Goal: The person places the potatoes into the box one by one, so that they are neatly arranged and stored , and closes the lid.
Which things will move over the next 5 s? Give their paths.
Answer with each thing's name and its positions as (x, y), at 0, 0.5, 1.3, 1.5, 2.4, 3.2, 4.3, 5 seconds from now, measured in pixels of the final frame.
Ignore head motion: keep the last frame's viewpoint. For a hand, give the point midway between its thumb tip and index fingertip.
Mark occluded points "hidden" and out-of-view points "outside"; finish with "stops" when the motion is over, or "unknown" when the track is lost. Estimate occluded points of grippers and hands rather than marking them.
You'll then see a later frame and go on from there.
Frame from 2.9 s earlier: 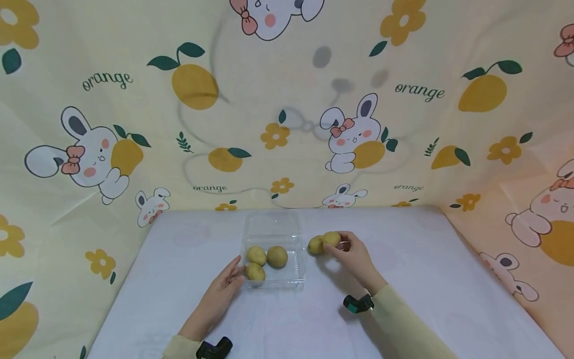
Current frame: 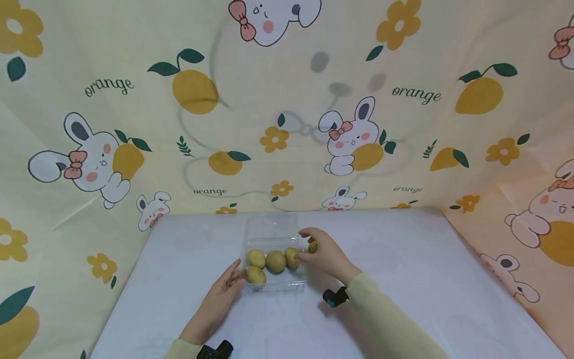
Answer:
right hand: (302, 244) (319, 236) (328, 237) (328, 236) (325, 242) (323, 244) (321, 250) (318, 242)

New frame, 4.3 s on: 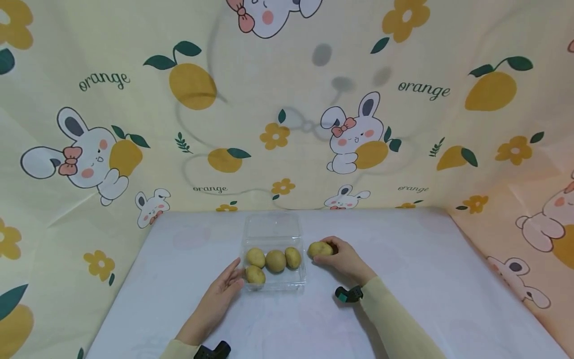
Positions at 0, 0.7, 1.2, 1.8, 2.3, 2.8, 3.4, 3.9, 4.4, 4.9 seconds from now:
large oblong yellow potato: (320, 250) (317, 241) (294, 255) (284, 267) (280, 268) (279, 271) (277, 275) stops
right hand: (322, 251) (319, 242) (296, 255) (284, 269) (282, 268) (281, 271) (284, 273) (283, 273) (289, 263) (301, 253)

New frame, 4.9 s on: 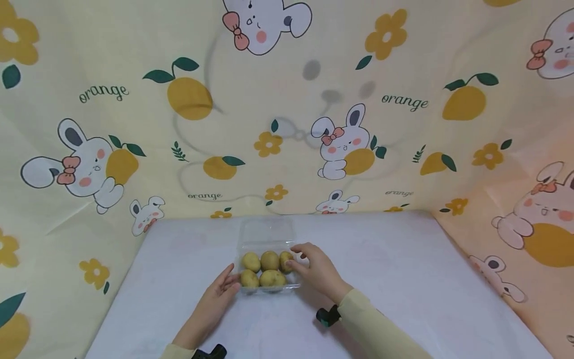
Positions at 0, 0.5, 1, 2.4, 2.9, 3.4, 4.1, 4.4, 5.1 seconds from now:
left hand: (242, 272) (234, 260) (231, 247) (244, 242) (245, 243) (244, 243) (241, 233) (238, 235) (239, 242)
right hand: (294, 256) (305, 240) (307, 234) (301, 235) (301, 235) (303, 234) (304, 227) (305, 227) (303, 235)

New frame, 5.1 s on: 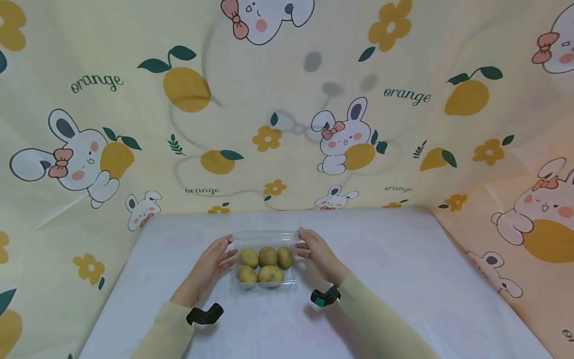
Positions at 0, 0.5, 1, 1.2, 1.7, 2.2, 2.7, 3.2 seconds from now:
left hand: (237, 238) (236, 245) (240, 257) (239, 258) (240, 264) (241, 268) stops
right hand: (302, 231) (304, 240) (304, 253) (304, 256) (302, 264) (302, 274) (302, 280) (302, 280)

